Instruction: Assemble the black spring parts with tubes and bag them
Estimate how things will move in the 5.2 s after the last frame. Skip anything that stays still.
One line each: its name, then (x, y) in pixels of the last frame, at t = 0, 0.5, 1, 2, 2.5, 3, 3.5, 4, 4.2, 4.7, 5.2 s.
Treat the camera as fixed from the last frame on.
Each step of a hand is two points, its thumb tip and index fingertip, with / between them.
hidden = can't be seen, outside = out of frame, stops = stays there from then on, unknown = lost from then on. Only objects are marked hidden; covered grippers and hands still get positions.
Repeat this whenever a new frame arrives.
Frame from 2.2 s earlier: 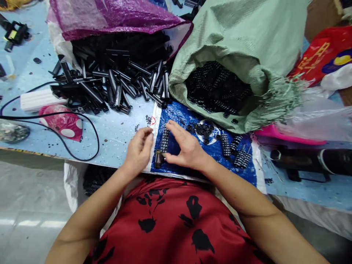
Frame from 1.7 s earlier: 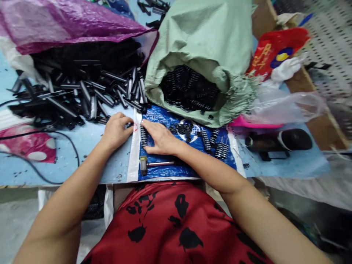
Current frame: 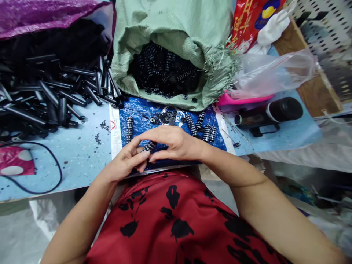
black ribbed spring part: (146, 151) (134, 150) (142, 153) (131, 131) (135, 127) stops
black ribbed spring part: hidden hidden hidden hidden hidden hidden (149, 152) (148, 144) (164, 145) (168, 150) (157, 142)
small black disc: hidden (153, 131) (148, 137) hidden hidden hidden hidden hidden hidden hidden hidden
small black disc: hidden hidden hidden hidden hidden hidden hidden (159, 121) (161, 124) (162, 132) hidden
left hand: (147, 152)/(150, 136) (138, 140)/(140, 133) (147, 145)/(146, 142) (119, 147)/(123, 146) (132, 142)/(135, 144) (136, 117)/(140, 119) (148, 135)/(148, 133) (148, 133)/(148, 132) (162, 137)/(161, 137) (163, 140)/(161, 142) (147, 129)/(149, 128)
right hand: (152, 155)/(142, 136) (153, 129)/(149, 128) (151, 135)/(150, 136) (138, 141)/(130, 117) (168, 80)/(163, 80) (166, 100)/(159, 97) (157, 140)/(159, 126) (159, 118)/(154, 115) (165, 124)/(156, 120) (166, 133)/(157, 129) (172, 128)/(171, 127)

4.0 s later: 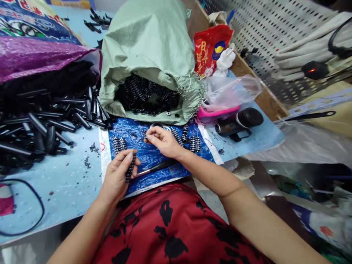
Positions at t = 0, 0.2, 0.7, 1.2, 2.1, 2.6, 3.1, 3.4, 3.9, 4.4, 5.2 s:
black ribbed spring part: (130, 167) (143, 166) (146, 170) (139, 163) (147, 171) (138, 173) (129, 153) (131, 150) stops
black ribbed spring part: (177, 137) (177, 137) (177, 137) (177, 137) (177, 137) (177, 137) (177, 137) (180, 139) (154, 169) (146, 168) (147, 167)
small black disc: (146, 139) (148, 143) (149, 150) hidden hidden hidden hidden hidden hidden hidden hidden
left hand: (135, 154)/(137, 152) (149, 155)/(149, 155) (150, 158)/(150, 159) (135, 149)/(138, 147) (151, 158)/(149, 160) (142, 157)/(142, 155) (117, 162)/(119, 158) (128, 163)/(131, 162) (154, 151)/(151, 149) (151, 157)/(150, 158) (151, 157)/(149, 161)
right hand: (146, 137)/(142, 135) (151, 143)/(144, 139) (153, 151)/(145, 148) (160, 144)/(160, 143) (153, 150)/(153, 149) (139, 187)/(137, 155) (137, 162)/(124, 139) (177, 150)/(164, 131) (156, 178)/(155, 149) (157, 146)/(155, 143) (151, 169)/(148, 151)

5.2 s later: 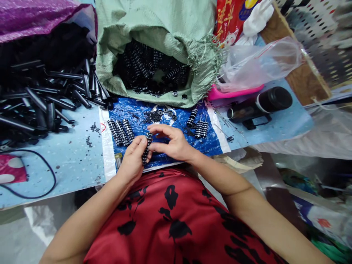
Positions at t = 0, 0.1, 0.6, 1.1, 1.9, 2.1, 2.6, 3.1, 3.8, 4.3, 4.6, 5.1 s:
black ribbed spring part: (146, 148) (143, 147) (135, 131) (132, 128) stops
black ribbed spring part: (199, 129) (199, 129) (199, 129) (199, 129) (143, 146) (145, 147) (149, 150) (146, 148) (149, 148) (147, 147) (141, 146) (148, 148)
small black disc: hidden hidden hidden hidden hidden (170, 117) (161, 129) hidden hidden hidden hidden hidden
left hand: (151, 138)/(149, 143) (148, 137)/(147, 140) (124, 140)/(126, 137) (143, 141)/(144, 141) (153, 131)/(154, 134) (156, 133)/(156, 136) (160, 139)/(159, 144) (151, 134)/(152, 135) (155, 136)/(157, 139) (148, 134)/(146, 129) (145, 131)/(146, 132) (155, 136)/(152, 138)
right hand: (150, 151)/(148, 133) (146, 165)/(144, 133) (140, 141)/(127, 118) (201, 133)/(202, 119) (175, 118)/(171, 115) (170, 119)/(166, 116) (167, 126)/(160, 126) (159, 119)/(155, 119) (160, 125)/(152, 126) (151, 134)/(148, 124) (160, 113)/(155, 112) (159, 125)/(158, 127)

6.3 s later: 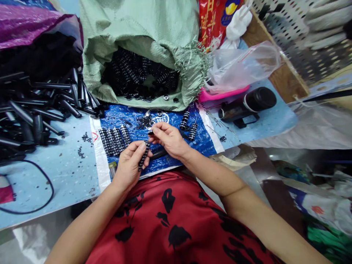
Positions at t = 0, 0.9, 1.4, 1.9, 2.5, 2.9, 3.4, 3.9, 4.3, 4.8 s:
black ribbed spring part: (144, 156) (142, 150) (132, 139) (132, 134) stops
black ribbed spring part: (185, 120) (185, 120) (185, 120) (193, 119) (171, 155) (169, 158) (158, 159) (152, 161) (148, 157) (151, 159)
small black disc: hidden hidden hidden hidden (187, 132) (168, 134) (155, 145) hidden hidden hidden
small black disc: hidden hidden hidden hidden hidden hidden hidden hidden (165, 128) (157, 138)
left hand: (147, 143)/(147, 146) (133, 145)/(133, 141) (126, 151)/(130, 152) (158, 148)/(157, 152) (162, 141)/(159, 144) (166, 146)/(165, 148) (156, 146)/(152, 143) (153, 146)/(156, 147) (153, 143)/(154, 144) (156, 146)/(156, 146)
right hand: (154, 127)/(151, 129) (142, 163)/(136, 135) (141, 152)/(132, 129) (180, 124)/(187, 111) (188, 129)/(185, 124) (175, 130)/(166, 131) (159, 144)/(153, 138) (171, 113)/(169, 108) (167, 124)/(162, 123) (161, 136)/(153, 134)

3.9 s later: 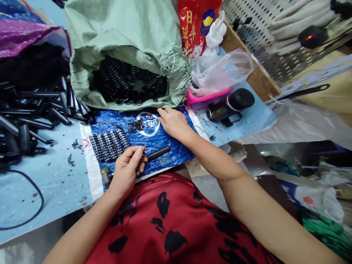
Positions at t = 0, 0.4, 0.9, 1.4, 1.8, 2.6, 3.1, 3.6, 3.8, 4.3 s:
black ribbed spring part: (138, 163) (135, 160) (138, 161) (134, 158) (137, 157) (134, 154) (132, 155) (131, 157) (132, 158) (130, 141)
small black disc: hidden (154, 131) (146, 141) hidden hidden hidden hidden hidden hidden hidden
small black disc: hidden hidden hidden hidden hidden hidden (139, 133) (134, 143) hidden hidden
left hand: (143, 150)/(146, 150) (142, 146)/(144, 147) (145, 149)/(146, 149) (133, 144)/(138, 142) (141, 146)/(143, 145) (136, 144)/(136, 139) (136, 144)/(137, 146) (135, 147)/(136, 148) (133, 148)/(134, 142) (118, 152)/(120, 147)
right hand: (160, 117)/(159, 112) (155, 127)/(151, 127) (149, 139)/(143, 138) (152, 119)/(149, 121) (148, 130)/(146, 133) (153, 107)/(152, 106) (142, 130)/(140, 132) (137, 150)/(135, 140) (135, 173)/(129, 143) (136, 151)/(122, 129)

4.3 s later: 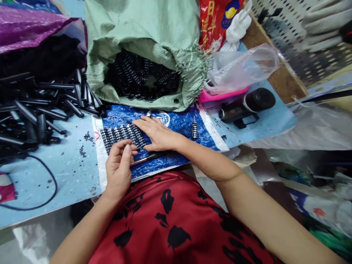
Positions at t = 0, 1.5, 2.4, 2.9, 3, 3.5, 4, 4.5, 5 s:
black ribbed spring part: (194, 131) (109, 149) (128, 144) (122, 143) (117, 143) (130, 142) (131, 145) stops
left hand: (128, 146)/(129, 142) (112, 133)/(120, 136) (134, 131)/(136, 133) (125, 129)/(128, 128) (122, 130)/(125, 129) (134, 128)/(136, 129) (136, 132)/(139, 132) (139, 134)/(140, 133) (136, 131)/(135, 126)
right hand: (144, 147)/(130, 124) (138, 100)/(137, 100) (135, 123)/(133, 122) (134, 100)/(131, 99) (135, 102)/(131, 101) (138, 118)/(138, 119) (141, 122)/(135, 122) (144, 126)/(138, 123) (152, 119)/(149, 111)

